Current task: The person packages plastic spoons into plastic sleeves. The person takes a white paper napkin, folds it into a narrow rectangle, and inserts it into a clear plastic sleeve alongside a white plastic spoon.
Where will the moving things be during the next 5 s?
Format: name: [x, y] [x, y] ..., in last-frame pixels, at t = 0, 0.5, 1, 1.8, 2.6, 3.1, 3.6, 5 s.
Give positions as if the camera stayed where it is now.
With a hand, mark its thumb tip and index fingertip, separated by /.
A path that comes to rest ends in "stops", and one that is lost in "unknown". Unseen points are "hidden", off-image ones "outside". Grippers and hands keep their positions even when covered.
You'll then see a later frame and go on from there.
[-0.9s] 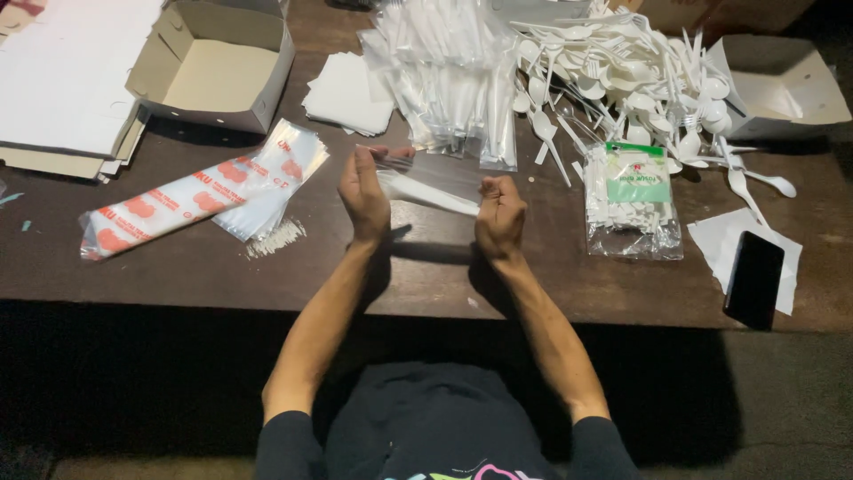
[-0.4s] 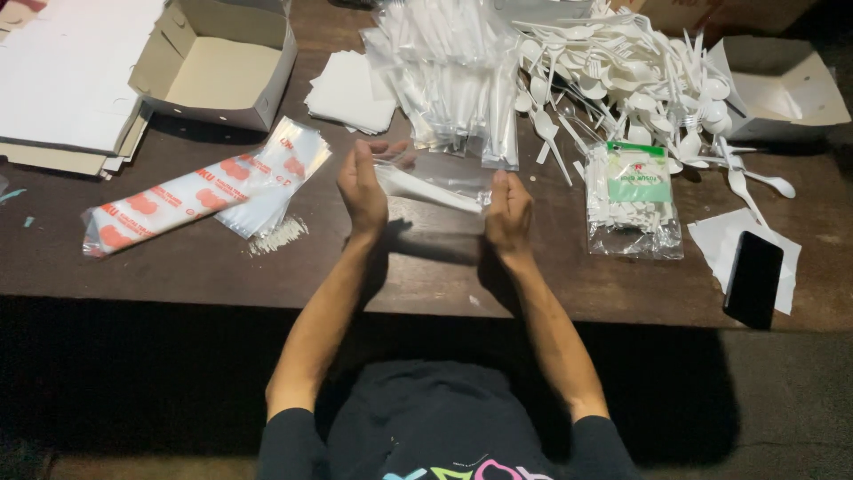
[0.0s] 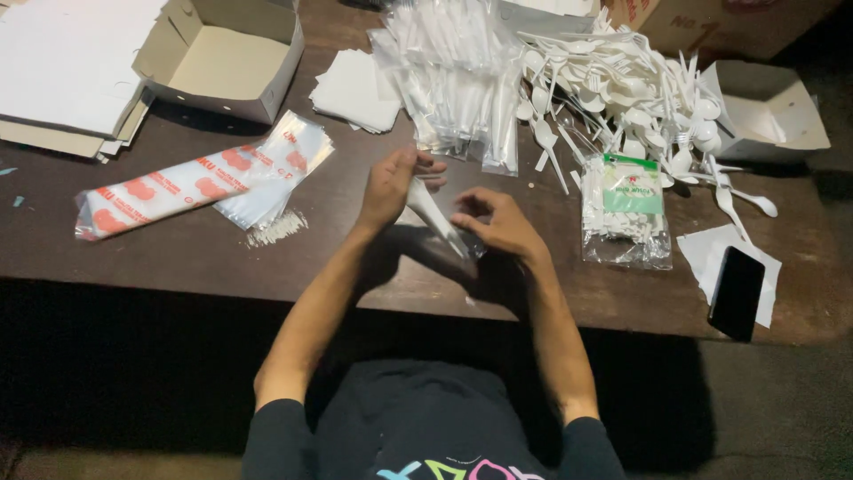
clear plastic sleeve with napkin and cutlery: [436, 217] [440, 196] [450, 127] [432, 28] [425, 33] hidden hidden hidden
white plastic spoon: [549, 148] [549, 148] [549, 148] [549, 148] [549, 148] [549, 148] [549, 148] [472, 231]
left hand: [412, 148]/[432, 157] [425, 128]/[441, 144] [410, 101]/[404, 104] [441, 169]/[429, 136] [441, 169]/[429, 143] [475, 166]/[473, 162] [572, 204]/[568, 187] [438, 237]/[431, 217]
right hand: [453, 219]/[454, 199] [445, 220]/[449, 204] [465, 163]/[477, 135] [442, 29]/[456, 11] [444, 23]/[448, 24] [533, 122]/[533, 121] [597, 182]/[599, 179] [491, 224]/[493, 220]

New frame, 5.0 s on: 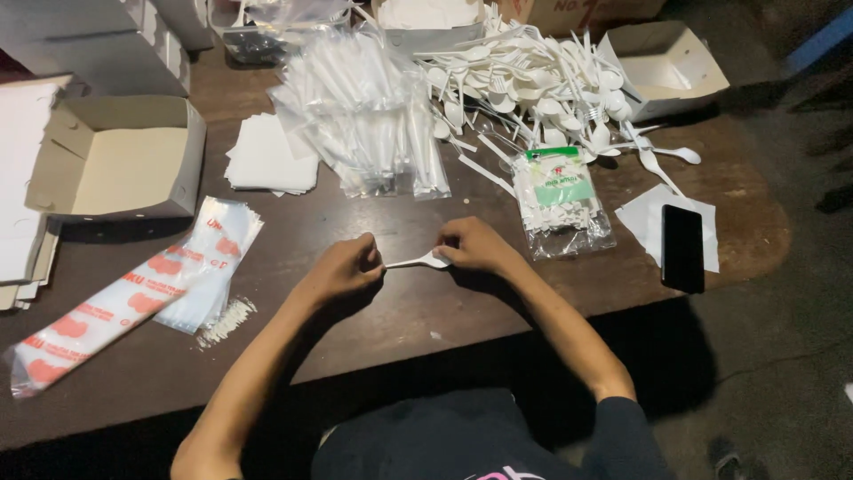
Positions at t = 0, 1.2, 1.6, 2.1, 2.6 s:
white plastic fork: hidden hidden hidden [583, 74] [615, 76]
left hand: [385, 281]/[372, 264] [541, 222]/[514, 170] [539, 209]/[520, 165] [535, 205]/[523, 164] [526, 190]/[508, 153]
right hand: [435, 252]/[436, 246] [576, 140]/[578, 142] [579, 94]/[586, 91] [587, 81]/[583, 90] [625, 68]/[615, 76]

